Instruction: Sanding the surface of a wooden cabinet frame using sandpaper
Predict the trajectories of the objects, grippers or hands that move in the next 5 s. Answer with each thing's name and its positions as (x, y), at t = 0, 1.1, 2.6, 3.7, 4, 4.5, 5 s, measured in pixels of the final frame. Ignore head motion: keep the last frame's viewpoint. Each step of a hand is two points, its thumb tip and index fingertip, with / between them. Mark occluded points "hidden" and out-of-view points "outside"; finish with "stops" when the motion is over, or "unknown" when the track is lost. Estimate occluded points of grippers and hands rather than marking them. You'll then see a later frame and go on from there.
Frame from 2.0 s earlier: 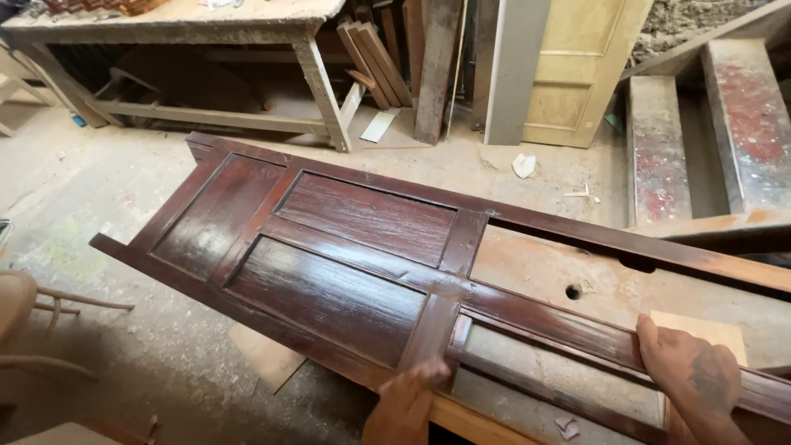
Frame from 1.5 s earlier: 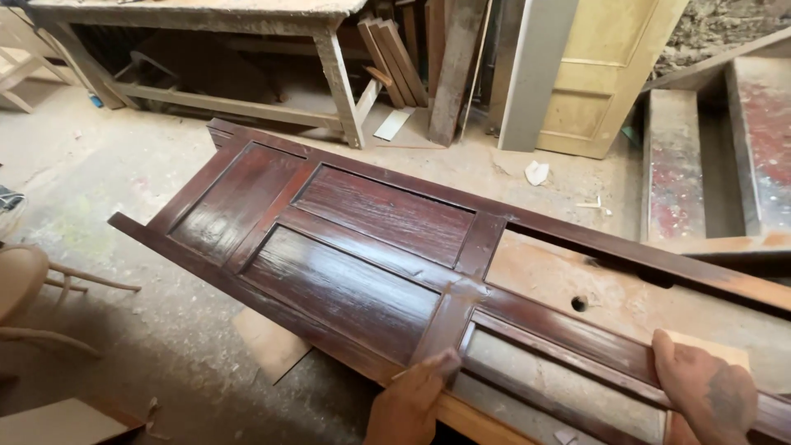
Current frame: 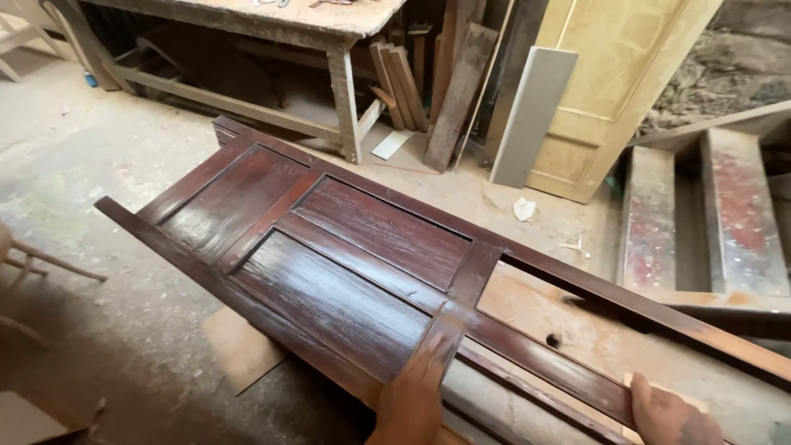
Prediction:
folded pink sandpaper: (438, 336) (450, 311) hidden (439, 352) (454, 325) (441, 352) (456, 319)
left hand: (426, 380)/(452, 342) (447, 347)/(463, 324) (392, 334)/(406, 323) (354, 302)/(343, 315) (348, 302)/(339, 319) stops

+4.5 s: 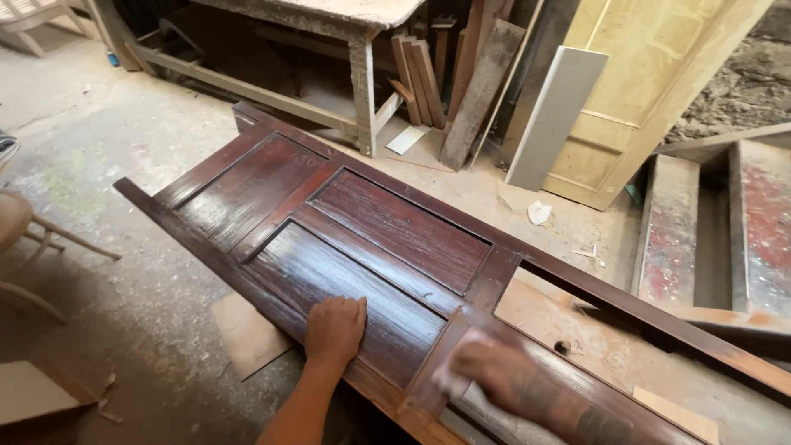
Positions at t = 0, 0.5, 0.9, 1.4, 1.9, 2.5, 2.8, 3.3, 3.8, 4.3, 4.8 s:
folded pink sandpaper: (457, 362) (475, 330) (463, 346) (453, 359) (426, 422) (450, 357) (420, 418) (437, 393) (469, 336) (446, 374) (416, 416)
right hand: (455, 372)/(453, 380) (485, 344)/(461, 345) (461, 363)/(452, 365) (456, 379)/(451, 365) (445, 402)/(440, 401) (447, 373)/(436, 381) (427, 426)/(412, 423) (448, 402)/(432, 396) (479, 355)/(457, 346) (450, 375)/(444, 381) (437, 385)/(435, 400)

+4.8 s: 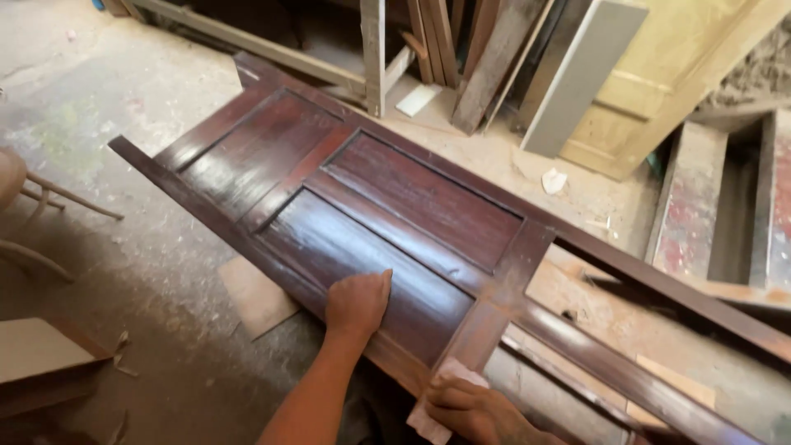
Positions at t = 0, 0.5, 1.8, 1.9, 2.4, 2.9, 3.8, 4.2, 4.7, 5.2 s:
folded pink sandpaper: (442, 400) (447, 393) (453, 383) (488, 306) (462, 357) (437, 383) (448, 383) (453, 382) (438, 390) (464, 354)
right hand: (464, 369)/(462, 385) (452, 389)/(438, 392) (455, 387)/(450, 381) (479, 333)/(480, 306) (461, 353)/(457, 374) (437, 405)/(432, 400) unknown

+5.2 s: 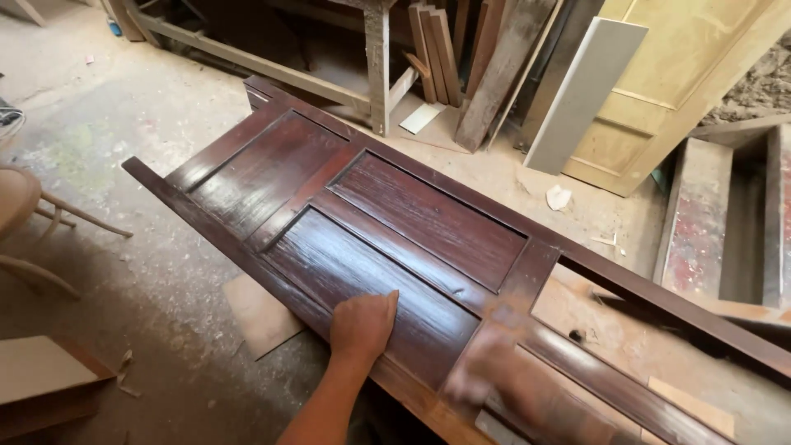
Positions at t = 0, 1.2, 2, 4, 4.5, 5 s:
folded pink sandpaper: (473, 371) (473, 371) (441, 408) hidden hidden hidden
left hand: (397, 290)/(378, 315) (398, 288)/(379, 312) (396, 289)/(378, 311) (327, 415)/(317, 405) (295, 191)/(292, 196) (304, 198)/(289, 195)
right hand: (473, 384)/(464, 383) (476, 368)/(459, 369) (452, 413)/(464, 422) (471, 424)/(474, 426) (448, 355)/(493, 343) (484, 303)/(523, 293)

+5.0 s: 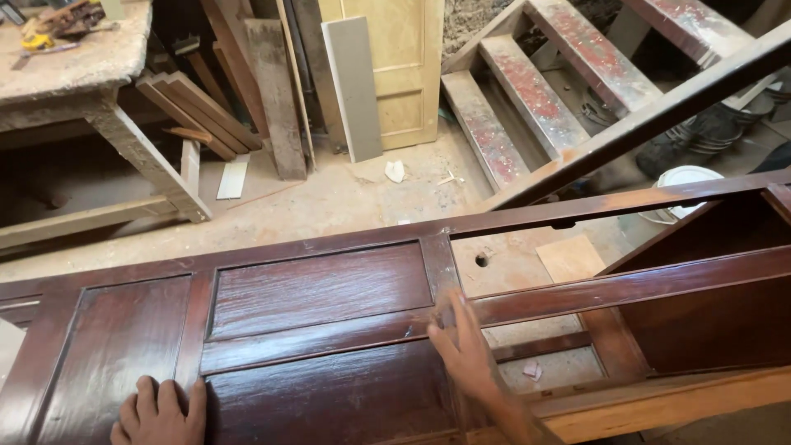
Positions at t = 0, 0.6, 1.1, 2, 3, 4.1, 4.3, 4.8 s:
right hand: (434, 327)/(451, 292) (444, 405)/(473, 353) (444, 429)/(474, 368) (454, 436)/(474, 376) (433, 388)/(451, 332) (419, 312)/(441, 273) (439, 442)/(461, 377) (442, 427)/(457, 368)

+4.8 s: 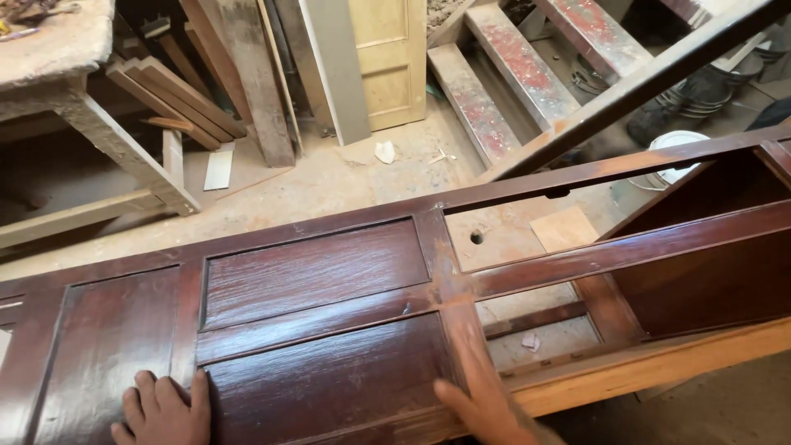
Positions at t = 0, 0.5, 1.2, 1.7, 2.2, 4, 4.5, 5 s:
folded pink sandpaper: hidden hidden (469, 349) (487, 376) (484, 374) (469, 326) hidden hidden
left hand: (198, 373)/(167, 387) (196, 378)/(168, 399) (194, 373)/(168, 393) (200, 371)/(167, 394) (201, 378)/(166, 392) (202, 372)/(170, 391) (439, 355)/(433, 329) outside
right hand: (444, 399)/(455, 341) (416, 344)/(431, 299) (413, 414)/(433, 341) (464, 406)/(449, 367) (424, 440)/(449, 369) (415, 388)/(440, 321) unknown

